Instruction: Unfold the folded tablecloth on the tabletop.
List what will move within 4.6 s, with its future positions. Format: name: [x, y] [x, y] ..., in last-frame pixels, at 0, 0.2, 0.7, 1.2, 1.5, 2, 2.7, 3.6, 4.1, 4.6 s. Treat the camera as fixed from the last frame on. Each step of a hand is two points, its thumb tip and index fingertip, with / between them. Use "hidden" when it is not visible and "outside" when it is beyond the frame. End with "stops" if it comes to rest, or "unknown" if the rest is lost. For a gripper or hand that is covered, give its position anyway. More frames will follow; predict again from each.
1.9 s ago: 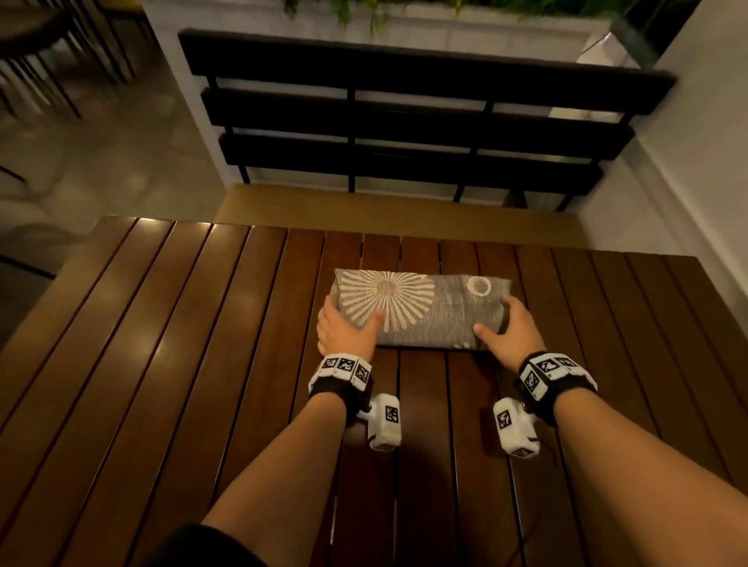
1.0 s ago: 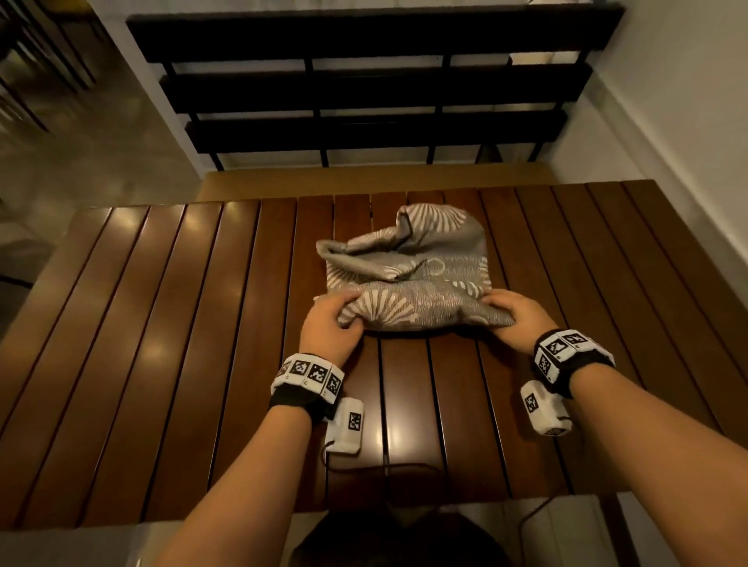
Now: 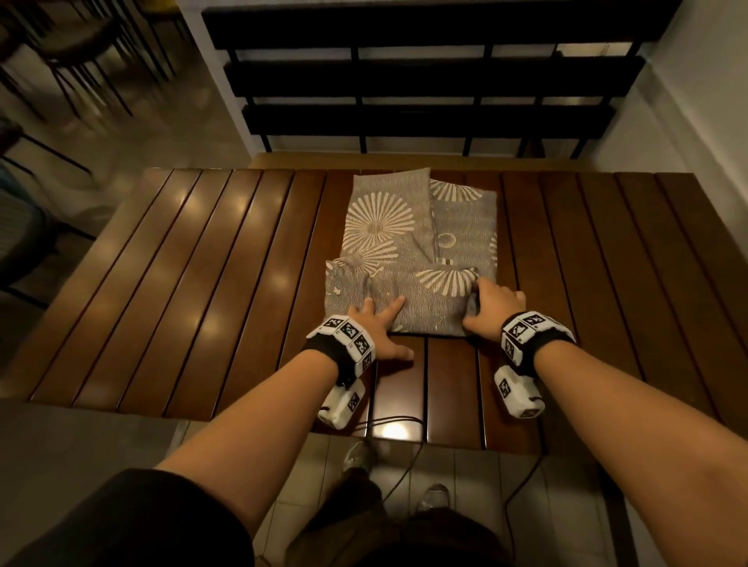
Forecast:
grey patterned tablecloth: [415, 255] [414, 253] [415, 252] [411, 286] [410, 287] [405, 285] [409, 285] [400, 287] [347, 287] [353, 288]
left hand: [412, 357]/[404, 296] [407, 335]/[398, 273] [365, 308]/[347, 275] [343, 375]/[383, 347] [394, 388]/[403, 332] [408, 367]/[410, 335] [377, 296]/[374, 307] [294, 307]/[296, 298] [219, 356]/[204, 365] [270, 335]/[267, 295]
right hand: [464, 319]/[475, 289] [456, 306]/[480, 274] [456, 295]/[454, 272] [477, 372]/[457, 375] [442, 323]/[439, 324] [432, 308]/[437, 307] [415, 250]/[436, 245] [364, 233]/[374, 236] [244, 235]/[239, 241] [281, 278]/[269, 261]

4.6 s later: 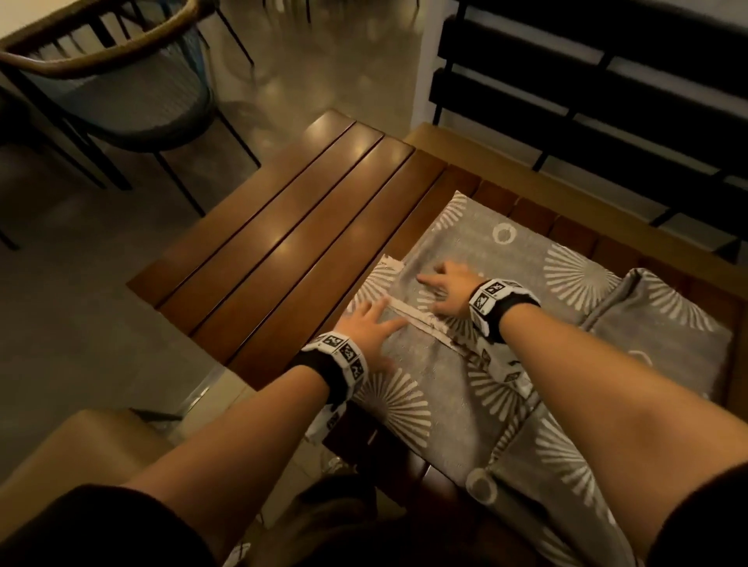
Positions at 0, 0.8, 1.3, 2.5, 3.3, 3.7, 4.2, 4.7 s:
grey patterned tablecloth: [514, 374] [469, 344] [443, 326] [502, 358] [518, 377] [540, 390] stops
left hand: [394, 368]/[405, 318] [357, 304]/[353, 288] [448, 390]/[426, 373] outside [633, 493]/[641, 421] [510, 381]/[537, 333] [521, 357]/[505, 324] [468, 301]/[390, 264]
right hand: [427, 307]/[419, 277] [474, 344]/[481, 286] [511, 331]/[487, 285] outside/[734, 421] [683, 486]/[688, 430] [713, 495]/[717, 437] [715, 488]/[714, 437] [696, 455]/[711, 439]

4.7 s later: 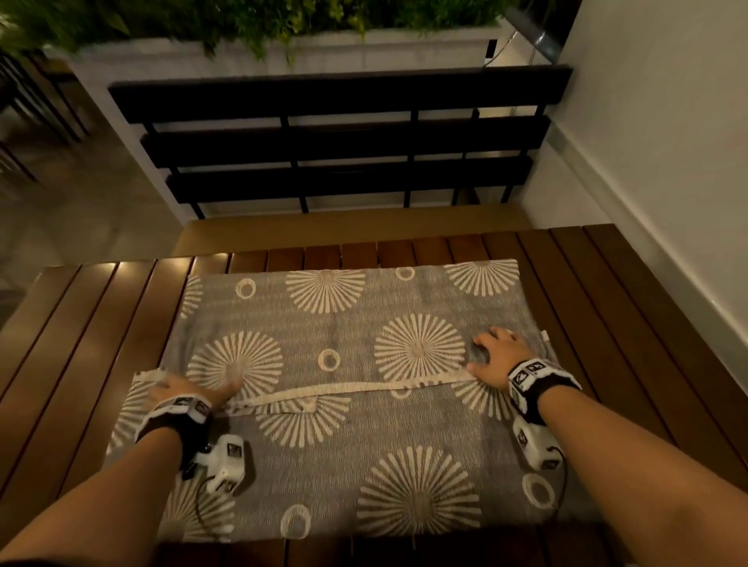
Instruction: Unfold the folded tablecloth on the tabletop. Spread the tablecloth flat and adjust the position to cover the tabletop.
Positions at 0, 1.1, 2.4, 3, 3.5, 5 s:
grey patterned tablecloth: [351, 397] [363, 418] [375, 386] [373, 398] [382, 357] [389, 357]
left hand: [250, 367]/[172, 379] [248, 370]/[242, 364] [324, 307]/[305, 302] [327, 417]/[328, 361] [406, 274]/[393, 251] [361, 323]/[368, 283]
right hand: [468, 364]/[476, 344] [489, 345]/[510, 311] [446, 298]/[443, 292] [443, 351]/[454, 338] [433, 285]/[430, 252] [467, 276]/[470, 254]

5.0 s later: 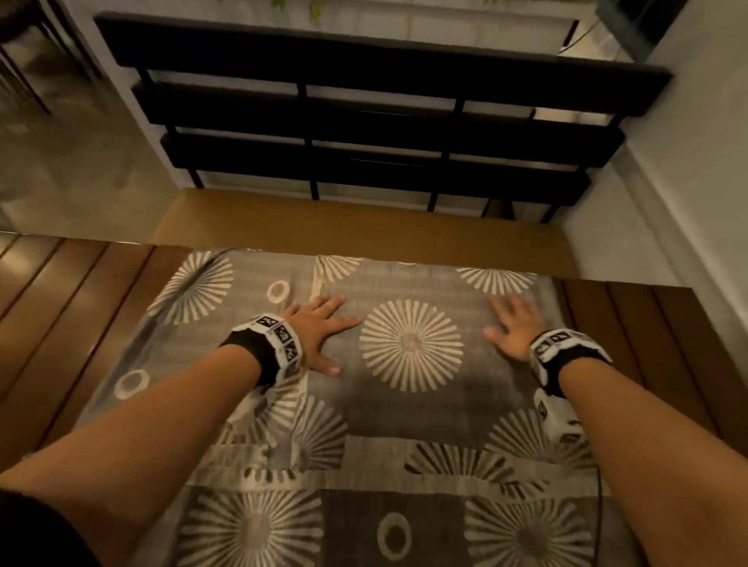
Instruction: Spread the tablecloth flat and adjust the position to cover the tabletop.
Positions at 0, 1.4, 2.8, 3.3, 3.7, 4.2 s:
grey patterned tablecloth: [368, 421] [266, 403] [237, 393] [229, 387] [227, 390] [266, 421]
left hand: [340, 373]/[359, 317] [136, 339]/[126, 347] [120, 328]/[133, 345] [122, 331]/[131, 346] [119, 332]/[127, 337] [156, 413]/[174, 347]
right hand: [488, 330]/[496, 299] [211, 274]/[184, 259] [197, 257]/[185, 249] [199, 219]/[182, 192] [151, 254]/[148, 242] [187, 341]/[181, 313]

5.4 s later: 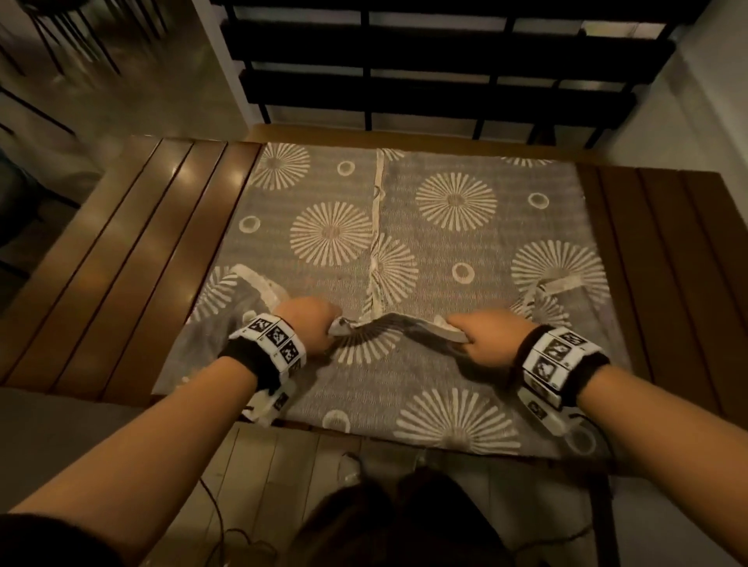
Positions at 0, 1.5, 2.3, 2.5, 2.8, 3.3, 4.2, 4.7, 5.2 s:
grey patterned tablecloth: [403, 292] [403, 303] [415, 291] [450, 285] [452, 276] [445, 274] [406, 304] [410, 309] [413, 304]
left hand: [340, 333]/[330, 327] [418, 423]/[411, 371] [626, 445]/[633, 430] [659, 448]/[685, 447] [648, 445]/[657, 436] [646, 451]/[649, 432] [402, 435]/[362, 429] [383, 413]/[371, 422] [370, 479]/[363, 484]
right hand: [448, 344]/[446, 339] [571, 443]/[594, 419] [656, 467]/[649, 462] [649, 474]/[651, 455] [628, 511]/[627, 512] [627, 485]/[622, 496] [384, 384]/[367, 365] [373, 382]/[376, 373] [373, 357]/[371, 349]

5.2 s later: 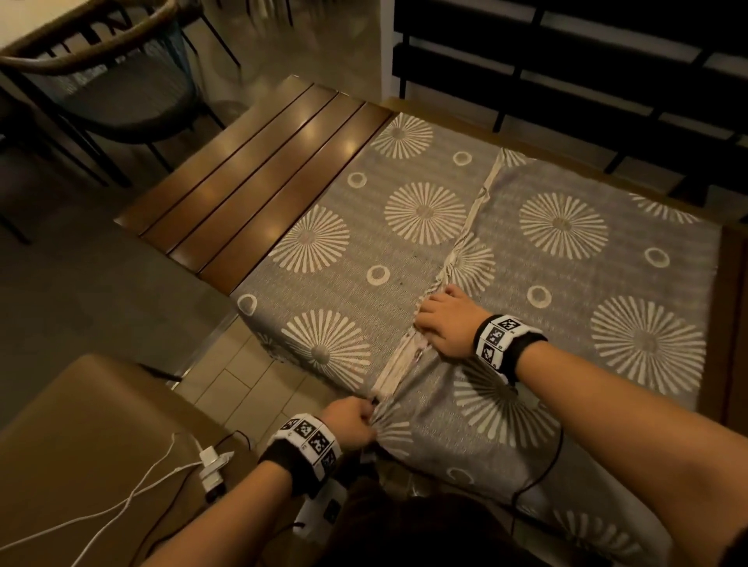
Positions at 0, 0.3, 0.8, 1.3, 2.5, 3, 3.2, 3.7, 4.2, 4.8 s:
grey patterned tablecloth: [479, 298] [479, 298] [464, 272] [464, 273] [606, 343] [692, 390] [705, 395] [711, 377] outside outside
left hand: [378, 433]/[370, 434] [413, 425]/[408, 412] [425, 370]/[436, 334] [423, 370]/[449, 333] outside outside outside outside outside outside
right hand: [422, 331]/[422, 325] [468, 282]/[462, 283] [477, 205]/[485, 205] [522, 188]/[512, 180] outside outside outside outside outside outside

